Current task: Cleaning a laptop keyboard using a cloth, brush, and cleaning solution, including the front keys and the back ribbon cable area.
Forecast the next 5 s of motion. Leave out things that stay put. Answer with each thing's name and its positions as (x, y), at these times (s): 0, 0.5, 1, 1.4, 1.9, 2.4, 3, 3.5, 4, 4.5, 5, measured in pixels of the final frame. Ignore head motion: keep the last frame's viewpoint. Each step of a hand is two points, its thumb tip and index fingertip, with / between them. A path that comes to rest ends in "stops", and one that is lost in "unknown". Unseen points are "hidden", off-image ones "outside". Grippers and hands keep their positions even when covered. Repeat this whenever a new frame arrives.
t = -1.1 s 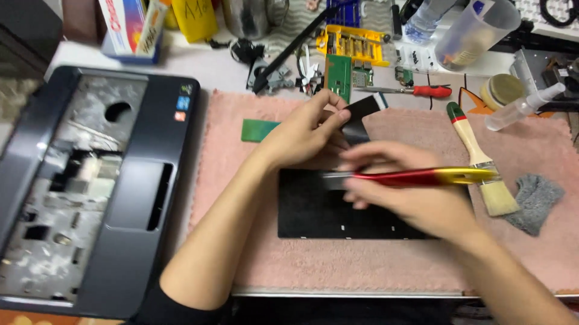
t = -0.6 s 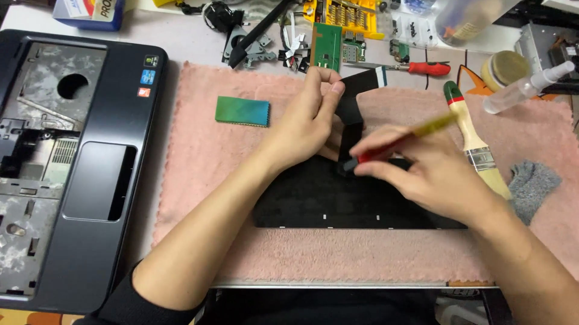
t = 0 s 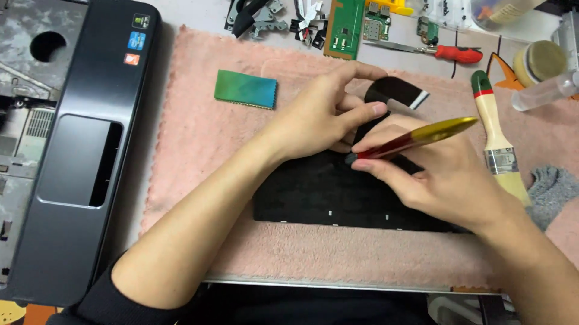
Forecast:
red and yellow handled brush: (407, 141) (436, 116) (446, 96) (477, 72) (464, 76) (486, 68) (469, 82) (509, 97) outside (533, 159) (403, 142)
black laptop keyboard with ribbon cable: (364, 193) (366, 190) (370, 191) (371, 189) (377, 183) (380, 179) (376, 188) (364, 188) (376, 193) (394, 197) (379, 198)
left hand: (383, 107)/(386, 85) (378, 104)/(380, 85) (379, 108)/(367, 123) (370, 95)/(370, 116) (377, 94)/(372, 114) (379, 90)/(391, 100) (387, 86)/(392, 108) (373, 79)/(378, 96) (393, 86)/(387, 102) (375, 260)/(389, 240) (363, 269)/(362, 251)
right hand: (358, 166)/(358, 153) (376, 155)/(375, 139) (381, 139)/(379, 126) (395, 108)/(396, 101) (389, 113)/(389, 103) (408, 97)/(407, 89) (403, 95)/(401, 84) (425, 84)/(444, 82) (508, 87)/(512, 88) (462, 156)/(448, 163) (371, 156)/(362, 158)

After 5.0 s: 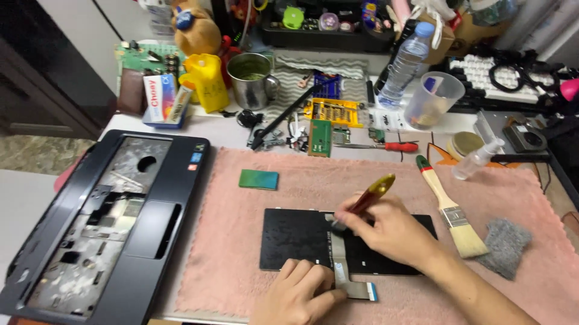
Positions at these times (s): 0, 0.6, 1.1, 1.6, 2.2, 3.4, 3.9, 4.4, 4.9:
red and yellow handled brush: (362, 203) (358, 187) (349, 205) (357, 249) (451, 277) (382, 175) (377, 185) (377, 187) (371, 186)
black laptop keyboard with ribbon cable: (348, 242) (350, 247) (352, 246) (353, 245) (354, 246) (350, 241) (350, 238) (344, 239) (383, 238)
left hand: (341, 297)/(344, 288) outside/(342, 292) (334, 293)/(340, 289) (337, 291)/(344, 290) (339, 293)/(344, 294) (314, 165)/(312, 161) (313, 165)/(309, 166) (318, 177)/(319, 168) (309, 181)/(309, 177)
right hand: (341, 214)/(338, 218) (341, 204)/(340, 210) (332, 226)/(333, 228) (338, 282)/(341, 283) (411, 294)/(405, 303) (389, 188)/(381, 170) (385, 191)/(378, 175) (388, 185)/(385, 174) (499, 136)/(491, 127)

